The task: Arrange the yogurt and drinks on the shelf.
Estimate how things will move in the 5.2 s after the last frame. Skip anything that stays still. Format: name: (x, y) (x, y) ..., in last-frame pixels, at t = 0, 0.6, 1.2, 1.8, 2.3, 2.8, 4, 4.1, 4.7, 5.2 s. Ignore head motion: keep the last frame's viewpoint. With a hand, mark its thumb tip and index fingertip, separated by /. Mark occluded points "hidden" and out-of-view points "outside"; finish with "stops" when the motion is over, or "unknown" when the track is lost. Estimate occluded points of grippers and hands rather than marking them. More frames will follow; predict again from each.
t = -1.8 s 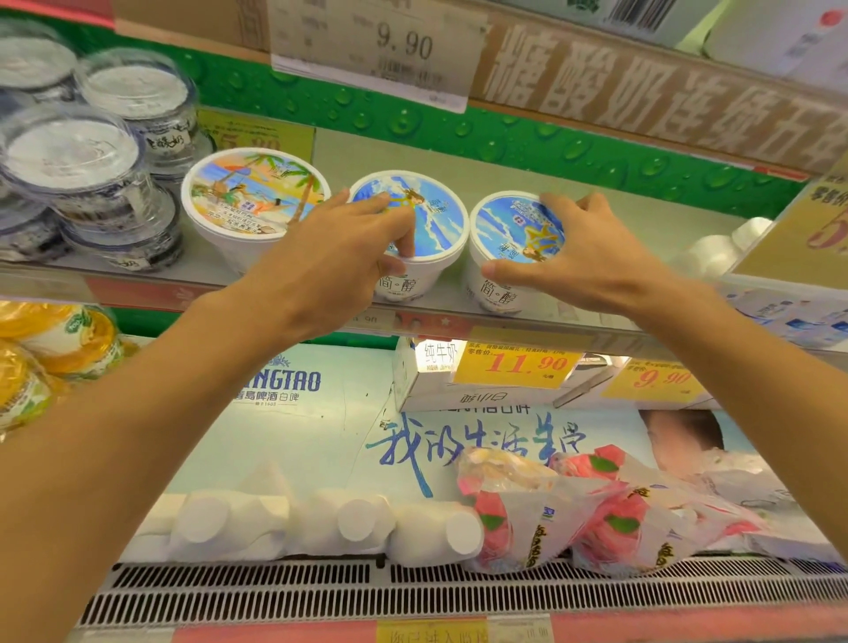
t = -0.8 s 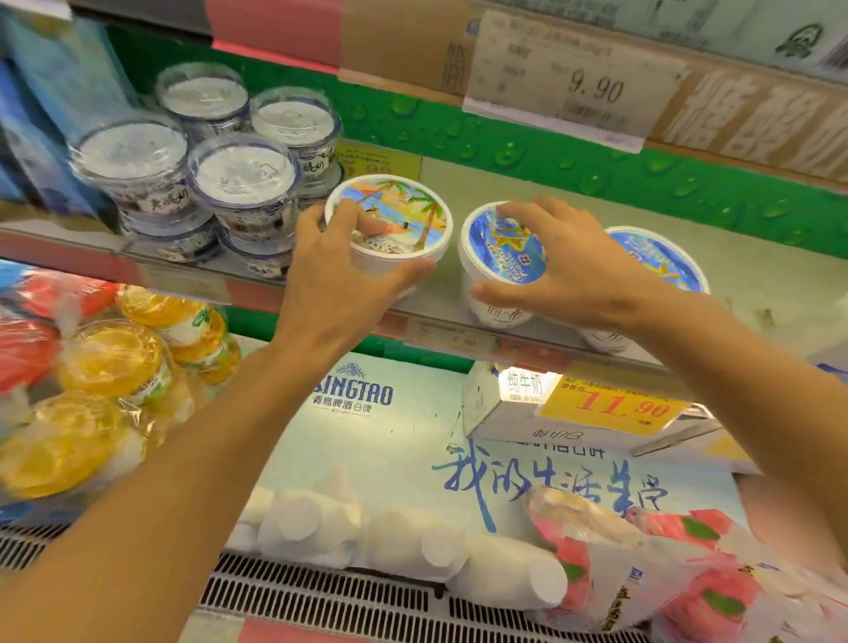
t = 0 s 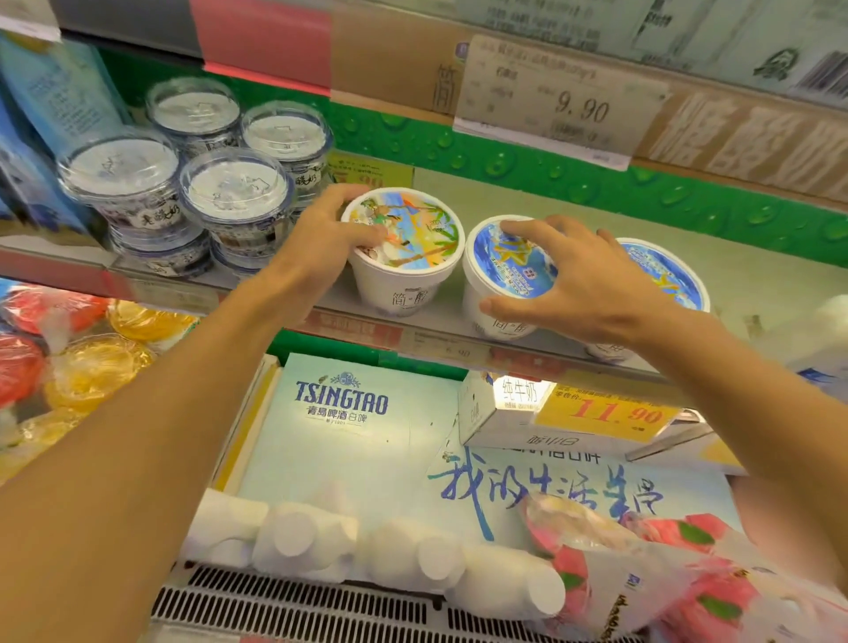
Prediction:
white yogurt tub with beach-picture lid: (401, 248) (403, 251) (430, 256) (443, 265) (507, 272) stops
white yogurt tub with blue lid: (513, 274) (526, 275) (537, 278) (523, 296) stops
small blue-and-white yogurt cup with clear lid: (126, 182) (126, 182) (126, 182) (126, 182) (132, 181) (151, 176) (120, 183) (119, 184) (131, 179) (131, 179)
small blue-and-white yogurt cup with clear lid: (162, 248) (162, 248) (162, 248) (162, 248) (160, 240) (172, 233) (168, 244) (168, 244) (161, 241) (161, 241)
small blue-and-white yogurt cup with clear lid: (238, 202) (238, 202) (238, 202) (238, 202) (237, 200) (231, 197) (209, 215) (209, 215) (211, 204) (233, 200)
left hand: (382, 236)/(379, 198) (392, 231)/(381, 199) (402, 233)/(396, 203) (218, 202)/(218, 229) (169, 241)/(111, 192) (168, 225)/(133, 179) (188, 260)/(114, 216) (187, 258)/(113, 217) (233, 291)/(187, 265) (280, 265)/(230, 255)
right hand: (489, 297)/(500, 228) (516, 292)/(523, 229) (529, 296)/(533, 234) (326, 249)/(350, 169) (201, 242)/(211, 171) (194, 229)/(213, 172) (62, 195)/(80, 144) (48, 194)/(92, 143) (163, 200)/(198, 151) (206, 227)/(220, 176)

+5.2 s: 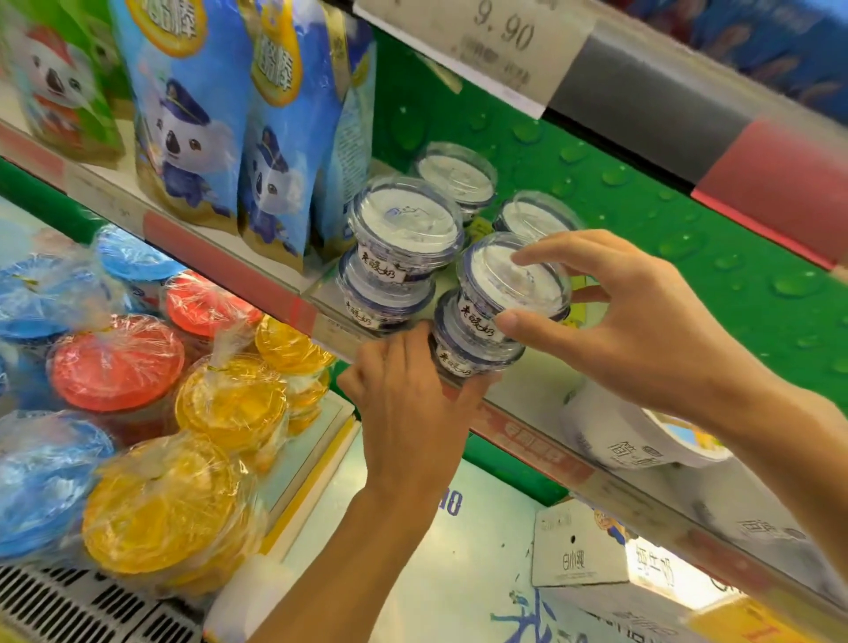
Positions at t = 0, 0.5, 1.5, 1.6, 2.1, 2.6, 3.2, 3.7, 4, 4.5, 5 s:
blue yogurt multipack: (742, 46) (742, 46) (742, 46) (742, 46) (742, 46) (742, 46) outside outside outside (667, 11) outside
left hand: (502, 360)/(435, 324) (487, 374)/(431, 337) (404, 343)/(350, 276) (400, 342)/(353, 272) (355, 263)/(307, 163) unknown
right hand: (501, 319)/(507, 260) (551, 245)/(560, 211) (457, 132)/(439, 138) (454, 135)/(437, 142) (462, 141)/(460, 196) unknown

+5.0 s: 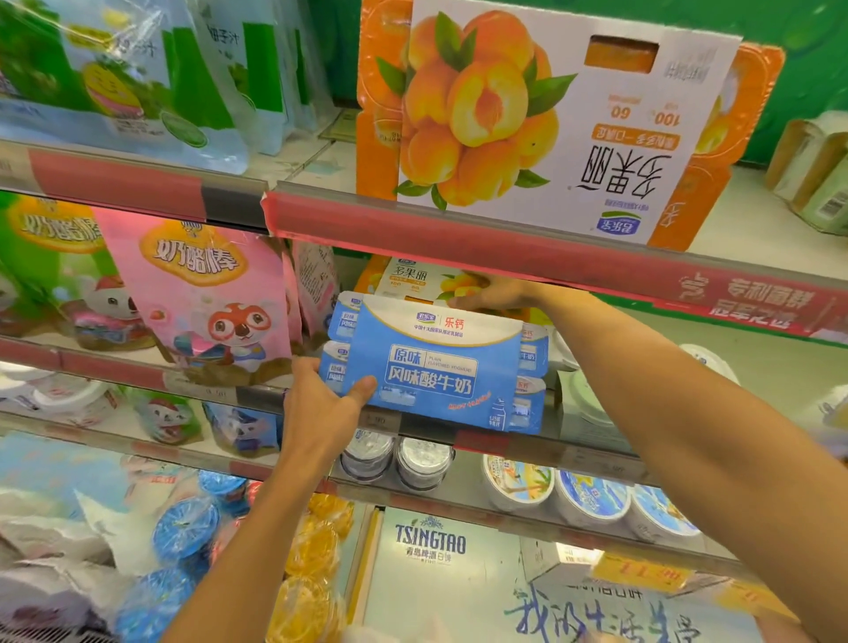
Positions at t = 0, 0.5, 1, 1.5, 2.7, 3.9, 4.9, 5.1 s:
blue yogurt multipack: (435, 365) (432, 364) (430, 364) (427, 357) (442, 359) (485, 360) stops
pale green three-cup yogurt pack: (603, 414) (603, 414) (603, 414) (603, 414) (603, 414) (637, 415) (741, 462) outside
left hand: (370, 376)/(335, 367) (370, 374)/(335, 365) (369, 379)/(335, 369) (375, 372)/(341, 366) (380, 368)/(350, 348) (631, 431)/(612, 360) (772, 534)/(729, 406) outside
right hand: (445, 307)/(451, 293) (468, 314)/(463, 298) (444, 324)/(454, 306) (445, 338)/(454, 297) (466, 327)/(473, 300) (701, 460)/(724, 395) outside outside

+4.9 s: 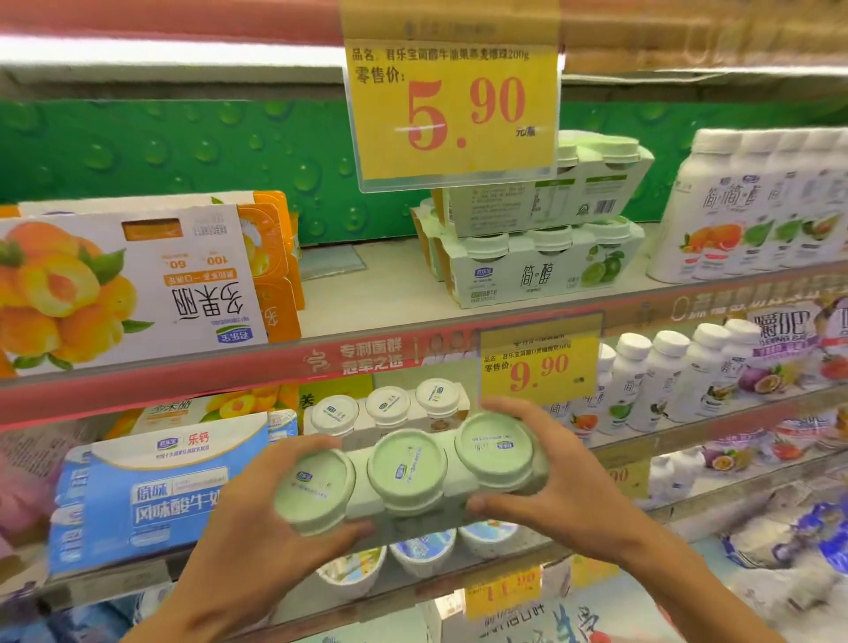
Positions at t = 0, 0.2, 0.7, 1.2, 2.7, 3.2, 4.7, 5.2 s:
pale green three-cup yogurt pack: (408, 480) (433, 428) (553, 336) (668, 308) (597, 358) (556, 414) (504, 458) (462, 462)
pale green three-cup yogurt pack: (546, 190) (546, 190) (546, 190) (506, 197) (416, 214) (362, 257) (360, 496) (383, 475)
left hand: (370, 546)/(347, 449) (391, 477)/(362, 379) (525, 331)/(453, 280) (501, 203)/(432, 189) (402, 204)/(330, 167) (319, 271)/(232, 233) (405, 539)/(331, 528) (441, 544)/(406, 503)
right hand: (469, 510)/(478, 402) (504, 439)/(520, 347) (636, 333)/(634, 271) (755, 311)/(767, 276) (685, 365)/(673, 319) (636, 422)/(632, 371) (522, 473)/(562, 446) (469, 511)/(500, 477)

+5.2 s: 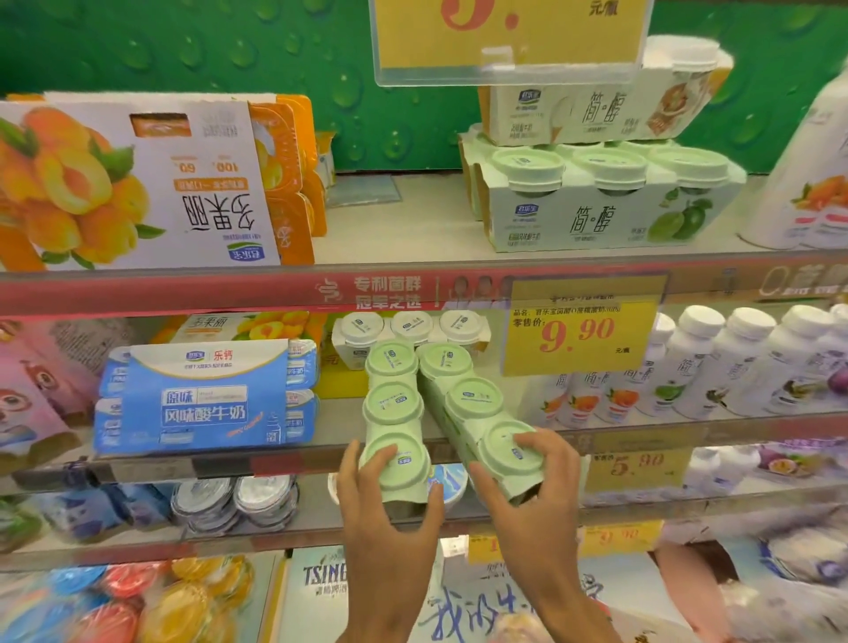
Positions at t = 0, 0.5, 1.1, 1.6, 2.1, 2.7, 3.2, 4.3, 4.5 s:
pale green three-cup yogurt pack: (474, 418) (465, 415) (531, 410) (535, 397) (531, 390) (529, 387) (522, 393) (449, 461) (436, 451)
pale green three-cup yogurt pack: (394, 418) (407, 419) (430, 412) (403, 388) (403, 387) (396, 374) stops
left hand: (441, 494)/(408, 448) (427, 512)/(418, 406) (433, 442)/(445, 367) (434, 410)/(413, 343) (491, 376)/(477, 377) (521, 377)/(502, 366) (522, 414)/(517, 381) (391, 477)/(418, 480) (382, 438)/(381, 417)
right hand: (474, 467)/(513, 440) (490, 437)/(479, 436) (555, 423)/(531, 422) (558, 403)/(537, 402) (552, 388)/(532, 392) (548, 387)/(534, 383) (568, 397)/(536, 401) (518, 434)/(504, 410) (497, 460)/(500, 421)

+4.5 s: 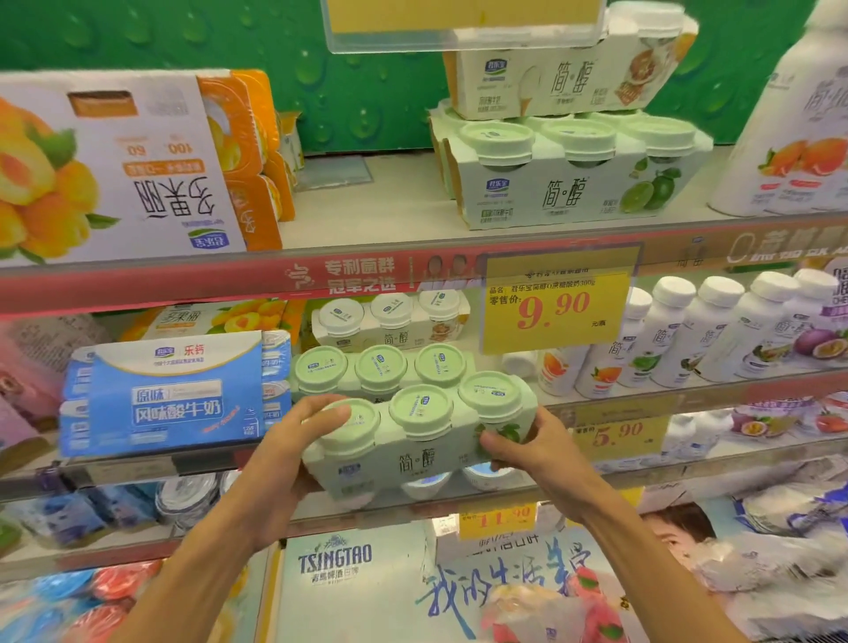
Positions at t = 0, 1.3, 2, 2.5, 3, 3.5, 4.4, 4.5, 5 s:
pale green three-cup yogurt pack: (419, 432) (403, 396) (406, 385) (402, 388) (389, 395) (385, 388) (382, 386) (382, 385) (344, 402)
pale green three-cup yogurt pack: (380, 370) (380, 370) (380, 370) (380, 370) (380, 370) (380, 370) (380, 370) (380, 367) (381, 352)
white three-cup yogurt pack: (390, 320) (390, 320) (390, 320) (390, 320) (390, 320) (381, 302) (373, 307) (373, 316) (379, 347)
left hand: (362, 422)/(362, 402) (367, 410)/(355, 346) (370, 402)/(373, 340) (364, 407)/(368, 347) (379, 403)/(366, 345) (373, 393)/(366, 347) (370, 392)/(348, 343) (366, 398)/(346, 354) (312, 375)/(335, 360)
right hand: (479, 437)/(482, 400) (449, 406)/(466, 377) (450, 396)/(471, 363) (432, 362)/(451, 329) (371, 329)/(389, 306) (366, 325)/(385, 274) (364, 328)/(380, 289) (382, 338)/(387, 293) (378, 369)/(403, 309)

